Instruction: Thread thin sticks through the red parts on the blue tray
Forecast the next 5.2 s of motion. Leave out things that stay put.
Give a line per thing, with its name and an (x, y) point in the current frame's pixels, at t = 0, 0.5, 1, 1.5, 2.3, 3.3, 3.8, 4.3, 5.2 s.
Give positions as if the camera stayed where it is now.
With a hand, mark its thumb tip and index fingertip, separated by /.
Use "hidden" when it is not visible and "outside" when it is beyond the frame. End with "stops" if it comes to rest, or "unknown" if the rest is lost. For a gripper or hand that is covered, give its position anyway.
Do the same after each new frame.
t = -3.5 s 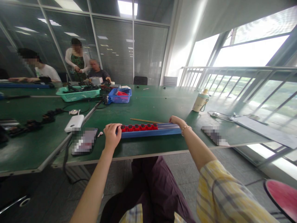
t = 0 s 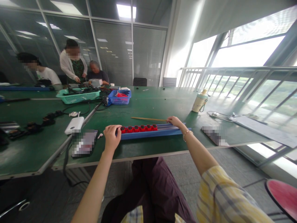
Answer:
bunch of thin golden sticks: (150, 119) (152, 112) (148, 120) (147, 124) stops
right hand: (168, 120)/(167, 123) (174, 116)/(170, 118) (173, 123)/(171, 126) (172, 124)/(170, 127) (171, 124)/(169, 127) (171, 124)/(168, 127) (172, 124)/(169, 127) stops

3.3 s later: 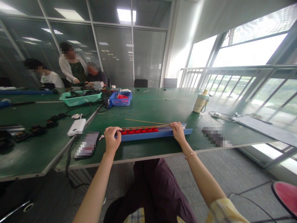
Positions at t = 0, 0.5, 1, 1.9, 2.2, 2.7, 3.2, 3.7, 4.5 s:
left hand: (118, 131)/(122, 131) (120, 132)/(125, 131) (121, 131)/(125, 131) (120, 131)/(123, 129) (120, 131)/(124, 129) (120, 131)/(125, 129) (118, 131)/(119, 123) (119, 131)/(122, 127) (119, 131)/(122, 127)

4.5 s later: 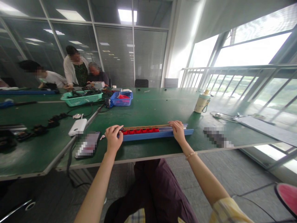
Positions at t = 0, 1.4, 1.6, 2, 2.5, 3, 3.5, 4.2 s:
right hand: (172, 125)/(169, 127) (174, 123)/(171, 122) (178, 123)/(176, 123) (175, 123)/(174, 123) (177, 124)/(175, 124) (178, 124)/(176, 126) (179, 123)/(177, 124) (174, 124)/(173, 122)

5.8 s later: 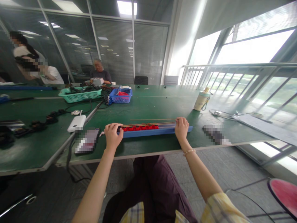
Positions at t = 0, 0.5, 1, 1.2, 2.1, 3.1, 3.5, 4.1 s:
right hand: (177, 120)/(175, 121) (176, 119)/(174, 118) (171, 117)/(169, 117) (171, 116)/(169, 117) (172, 118)/(168, 121) (169, 119)/(169, 123) (168, 120)/(168, 123) (171, 117)/(172, 122)

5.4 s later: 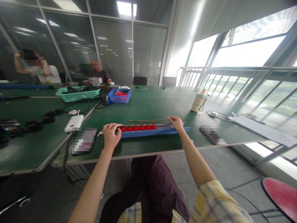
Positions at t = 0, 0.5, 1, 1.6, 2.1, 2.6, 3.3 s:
right hand: (167, 117)/(168, 120) (174, 113)/(169, 120) (168, 115)/(166, 121) (169, 115)/(166, 121) (168, 118)/(167, 121) (167, 121)/(166, 123) (173, 116)/(172, 121)

